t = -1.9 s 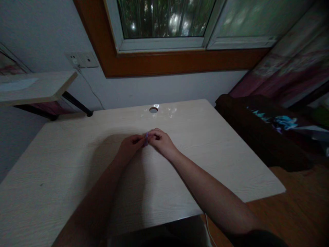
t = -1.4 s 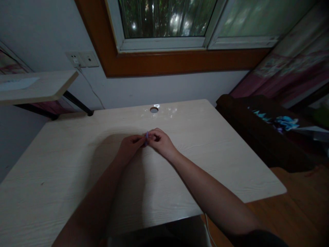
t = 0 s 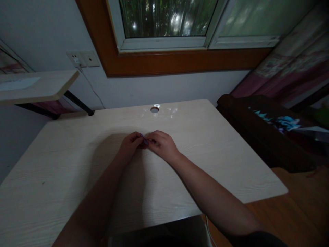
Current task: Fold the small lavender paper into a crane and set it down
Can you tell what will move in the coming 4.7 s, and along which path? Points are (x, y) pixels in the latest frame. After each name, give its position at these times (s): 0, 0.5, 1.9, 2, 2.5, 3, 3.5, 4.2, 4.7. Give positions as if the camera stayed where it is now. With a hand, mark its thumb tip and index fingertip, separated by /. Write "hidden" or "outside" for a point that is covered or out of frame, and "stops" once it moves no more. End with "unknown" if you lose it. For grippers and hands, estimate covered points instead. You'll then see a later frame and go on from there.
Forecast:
small lavender folded paper: (145, 140) (145, 141) (147, 137) (147, 137) (147, 137) (147, 138) (148, 137) (147, 136) (150, 135)

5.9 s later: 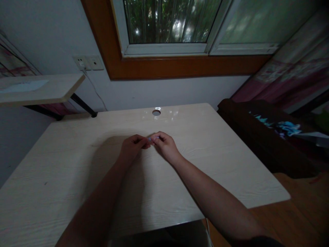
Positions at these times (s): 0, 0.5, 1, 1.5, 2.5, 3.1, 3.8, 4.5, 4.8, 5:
left hand: (148, 139)/(147, 141) (147, 140)/(146, 139) (147, 139)/(147, 142) (148, 141)/(149, 144) (149, 143)/(149, 147) stops
right hand: (152, 138)/(152, 140) (153, 136)/(153, 138) (157, 132)/(154, 133) (152, 137)/(151, 138) (150, 140)/(150, 141) (150, 140)/(152, 143) (151, 137)/(151, 140) (150, 138)/(151, 141) (151, 137)/(151, 140) (153, 135)/(151, 138)

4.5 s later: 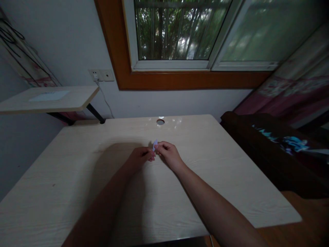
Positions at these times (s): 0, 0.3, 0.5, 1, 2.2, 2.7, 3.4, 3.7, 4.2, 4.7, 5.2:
small lavender folded paper: (155, 145) (155, 145) (154, 144) (155, 146) (156, 145) (155, 145) (151, 147) (152, 147) (148, 143) stops
left hand: (153, 154)/(154, 158) (153, 153)/(154, 157) (152, 152)/(154, 155) (154, 154)/(156, 157) (152, 154)/(155, 157) (148, 147)/(150, 148) (150, 148)/(150, 146) (150, 147)/(149, 144) (147, 143)/(144, 140) (150, 145)/(147, 141) (150, 146)/(150, 146)

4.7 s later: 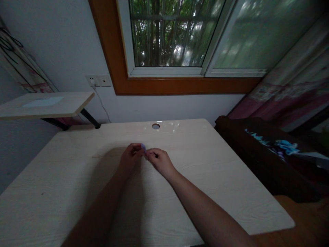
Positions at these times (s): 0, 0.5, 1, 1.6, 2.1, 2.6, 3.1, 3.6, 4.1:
left hand: (143, 150)/(141, 146) (144, 152)/(144, 151) (143, 151)/(142, 154) (141, 150)/(140, 153) (139, 147)/(141, 150) (138, 146)/(139, 146) (143, 151)/(139, 147) (146, 153)/(142, 151) (146, 154)/(144, 153)
right hand: (147, 154)/(145, 156) (146, 155)/(145, 156) (146, 157)/(144, 158) (145, 158)/(144, 160) (146, 159)/(144, 160) (148, 156)/(146, 156) (147, 155)/(145, 155) (149, 153)/(149, 150) (149, 154)/(149, 153)

